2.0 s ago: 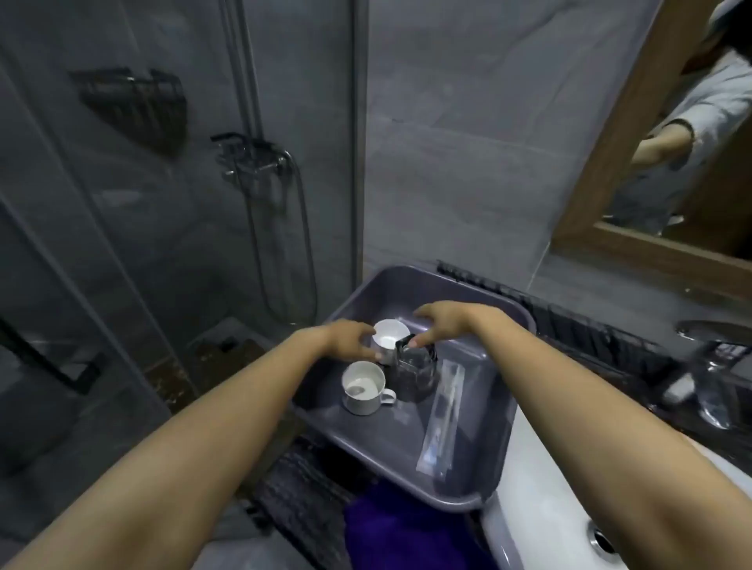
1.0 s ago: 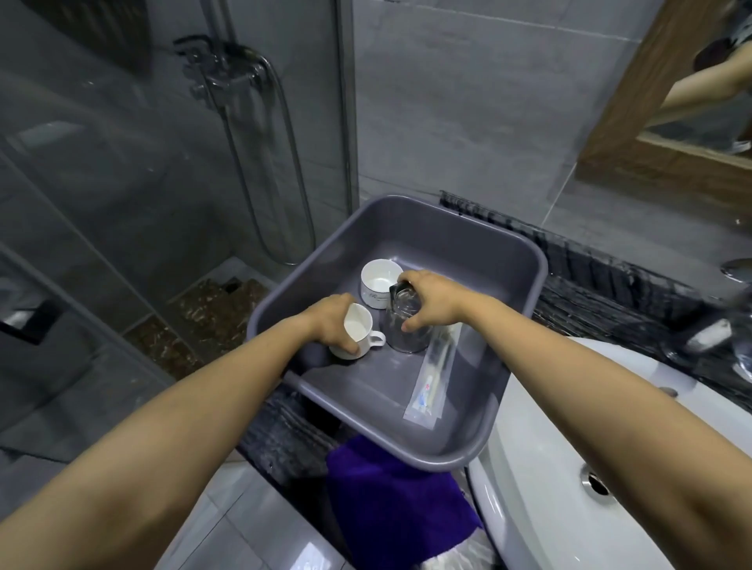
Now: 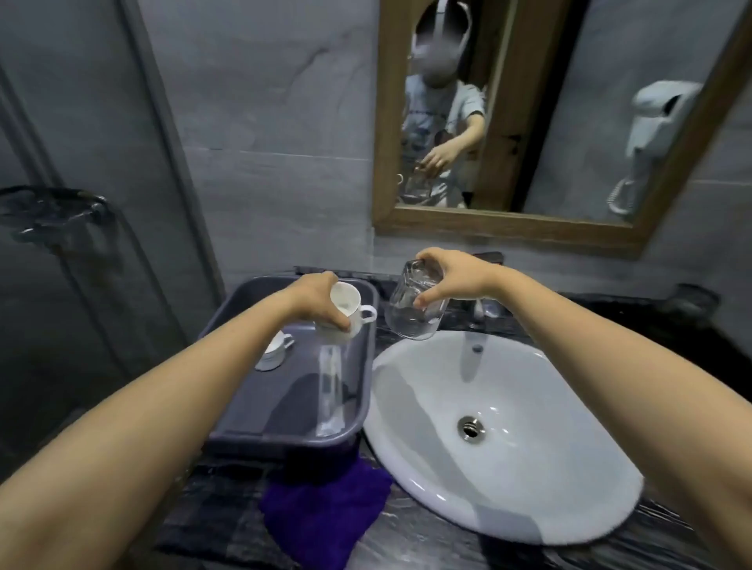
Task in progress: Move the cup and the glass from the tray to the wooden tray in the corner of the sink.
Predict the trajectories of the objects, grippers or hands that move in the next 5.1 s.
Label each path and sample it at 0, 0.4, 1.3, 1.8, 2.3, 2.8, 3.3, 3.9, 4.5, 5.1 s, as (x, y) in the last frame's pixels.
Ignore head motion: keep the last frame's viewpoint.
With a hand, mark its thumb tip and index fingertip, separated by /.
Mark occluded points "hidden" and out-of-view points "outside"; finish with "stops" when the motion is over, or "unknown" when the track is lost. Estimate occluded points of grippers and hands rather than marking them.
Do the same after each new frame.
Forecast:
white cup with handle: (345, 309) (489, 314) (630, 333) (628, 332) (617, 324) (602, 319) (597, 322) (611, 318) (680, 329) (705, 341)
clear faceted glass: (416, 300) (569, 315) (722, 354) (715, 345) (661, 312) (625, 302) (621, 301) (634, 297) stops
left hand: (350, 326)/(339, 298) (493, 331)/(478, 297) (643, 348)/(612, 318) (633, 346)/(613, 315) (622, 338)/(605, 311) (606, 334)/(589, 308) (602, 337)/(584, 312) (615, 332)/(598, 304) (687, 346)/(663, 316) (710, 358)/(687, 320)
right hand: (412, 302)/(415, 257) (567, 314)/(565, 272) (717, 354)/(741, 320) (708, 341)/(730, 320) (660, 309)/(675, 280) (622, 301)/(639, 282) (617, 301)/(635, 274) (642, 297)/(655, 268) (702, 340)/(695, 339) (729, 345)/(723, 343)

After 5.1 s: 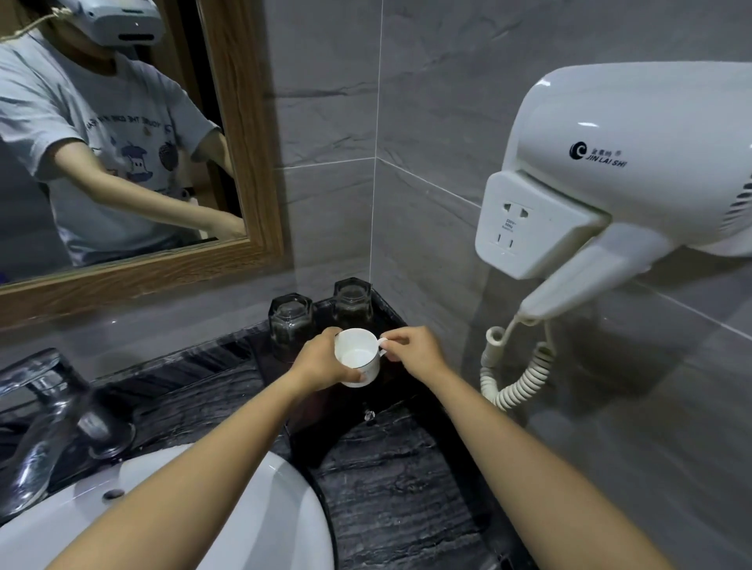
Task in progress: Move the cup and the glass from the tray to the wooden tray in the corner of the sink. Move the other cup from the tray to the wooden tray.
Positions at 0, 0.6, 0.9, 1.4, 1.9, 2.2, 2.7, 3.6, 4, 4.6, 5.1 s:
white cup with handle: (357, 356) (374, 347) stops
left hand: (364, 377)/(343, 333) (385, 360)/(359, 327) (384, 360)/(359, 331) (334, 404)/(313, 387) outside outside unknown
right hand: (382, 345)/(379, 342) (395, 336)/(393, 336) (398, 333)/(401, 332) (368, 408)/(398, 363) outside/(269, 536) outside outside outside outside outside outside

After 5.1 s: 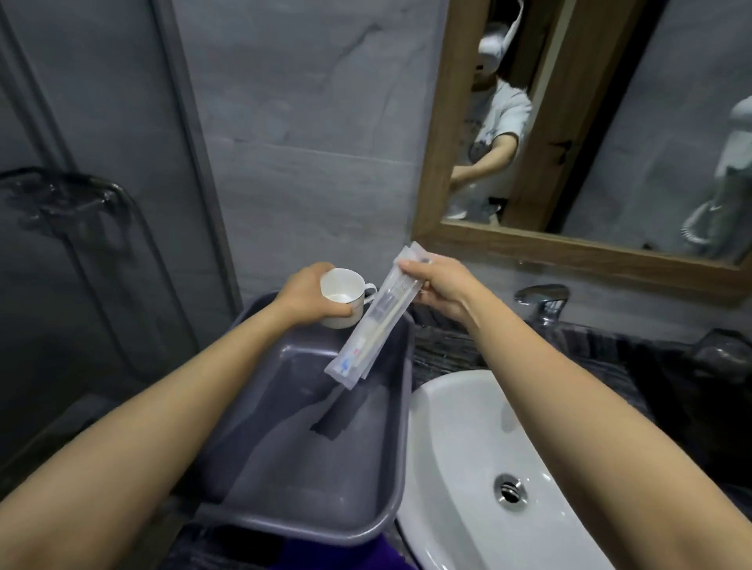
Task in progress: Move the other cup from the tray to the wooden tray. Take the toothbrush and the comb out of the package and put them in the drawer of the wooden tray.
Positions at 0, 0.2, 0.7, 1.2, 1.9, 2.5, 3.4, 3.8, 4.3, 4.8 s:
white cup with handle: (343, 296) (399, 274) (647, 312) outside outside outside outside stops
wrapped toothbrush: (377, 316) (466, 293) outside outside outside outside outside outside outside outside
wrapped comb: (382, 317) (471, 295) outside outside outside outside outside outside outside outside
left hand: (355, 308)/(340, 279) (413, 284)/(400, 250) (673, 323)/(652, 280) outside outside outside/(732, 380) outside (739, 476)/outside outside outside
right hand: (398, 267)/(401, 262) (475, 228)/(476, 227) (718, 302)/(720, 310) outside outside outside outside outside outside outside

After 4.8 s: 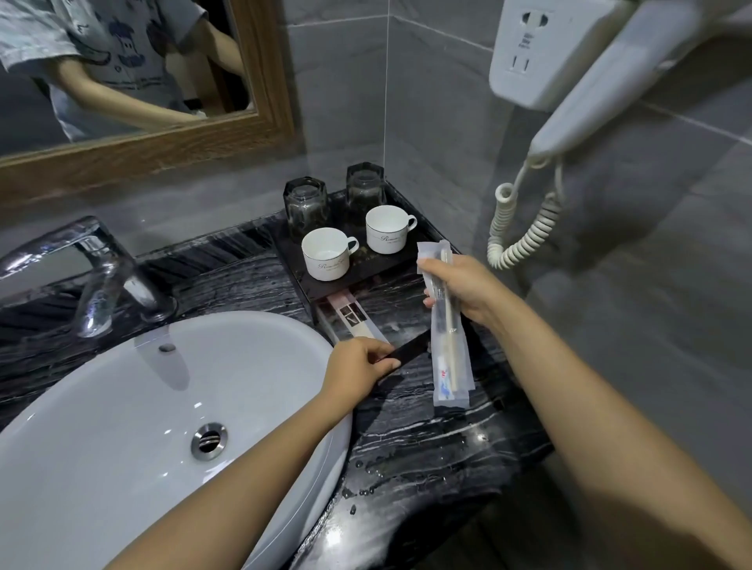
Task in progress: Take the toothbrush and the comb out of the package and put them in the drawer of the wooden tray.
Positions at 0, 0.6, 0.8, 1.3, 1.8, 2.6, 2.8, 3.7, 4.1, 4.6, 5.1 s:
wrapped toothbrush: (445, 326) (402, 291) (350, 291) (357, 307) (391, 309) (397, 297) (398, 297) (412, 307) (408, 307) (412, 305) (396, 276)
wrapped comb: (451, 324) (405, 290) (355, 291) (361, 308) (381, 313) (365, 305) (365, 302) (321, 305) (324, 303) (336, 307) (365, 298)
dark tray drawer with knob: (402, 322) (419, 325) (419, 325) (417, 330) stops
left hand: (399, 361)/(398, 353) (401, 294)/(420, 307) (356, 295)/(371, 300) (365, 311)/(373, 311) (399, 311)/(405, 310) (394, 308)/(387, 304) (394, 305)/(390, 299) (323, 309)/(331, 299) (327, 305)/(335, 296) (341, 309)/(348, 302) (371, 305)/(377, 300)
right hand: (415, 264)/(417, 270) (386, 210)/(385, 227) (399, 259)/(396, 280) (409, 357)/(419, 366) (398, 290)/(396, 289) (385, 285)/(385, 295) (393, 282)/(392, 289) (410, 306)/(419, 306) (420, 308)/(421, 308) (426, 311)/(425, 310) (379, 303)/(377, 308)

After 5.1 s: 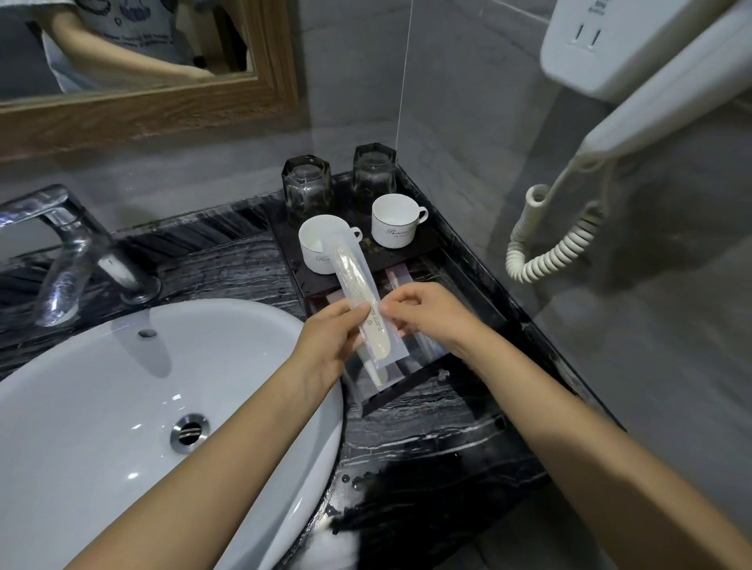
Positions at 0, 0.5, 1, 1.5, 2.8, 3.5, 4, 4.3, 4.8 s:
wrapped toothbrush: (407, 288) (407, 288) (407, 288) (407, 288) (413, 312) (413, 309) stops
wrapped comb: (365, 299) (357, 312) (393, 323) (378, 321) (381, 314) stops
dark tray drawer with knob: (415, 340) (415, 340) (415, 340) (415, 340) (415, 340) (415, 340) (415, 340) (410, 327) (392, 293)
left hand: (371, 309)/(378, 304) (367, 285)/(379, 292) (344, 291)/(351, 294) (329, 304)/(323, 277) (331, 308)/(323, 277) (330, 310)/(323, 278) (331, 306)/(316, 274) stops
right hand: (380, 307)/(377, 312) (381, 316)/(376, 317) (411, 320)/(410, 319) (411, 330)/(410, 329) (448, 335)/(448, 333) (426, 317)/(426, 306) (437, 379)/(447, 374) (429, 362)/(437, 361) (396, 305)/(401, 307)

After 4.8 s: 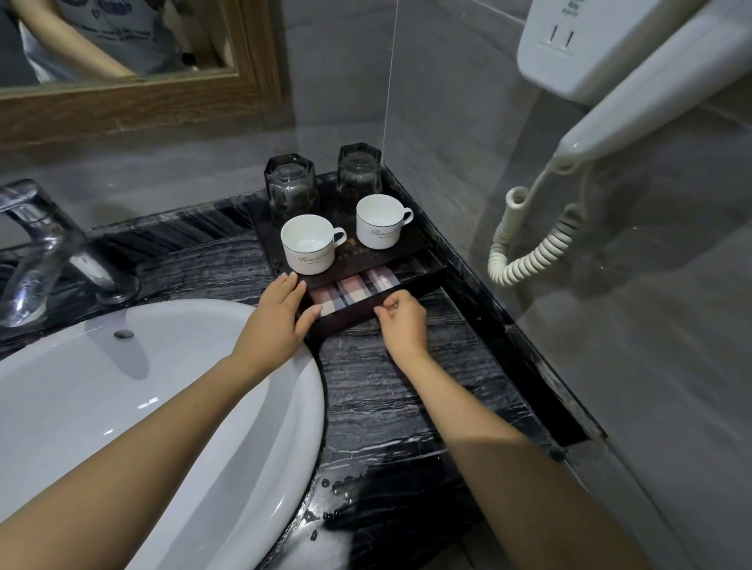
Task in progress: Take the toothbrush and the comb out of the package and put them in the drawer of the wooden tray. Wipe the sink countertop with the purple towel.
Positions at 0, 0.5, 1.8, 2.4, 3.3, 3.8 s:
dark tray drawer with knob: (377, 294) (365, 285) (347, 312) stops
left hand: (315, 306)/(299, 277) (318, 309)/(298, 277) outside outside outside outside
right hand: (380, 307)/(385, 308) (363, 302)/(371, 288) outside outside outside outside

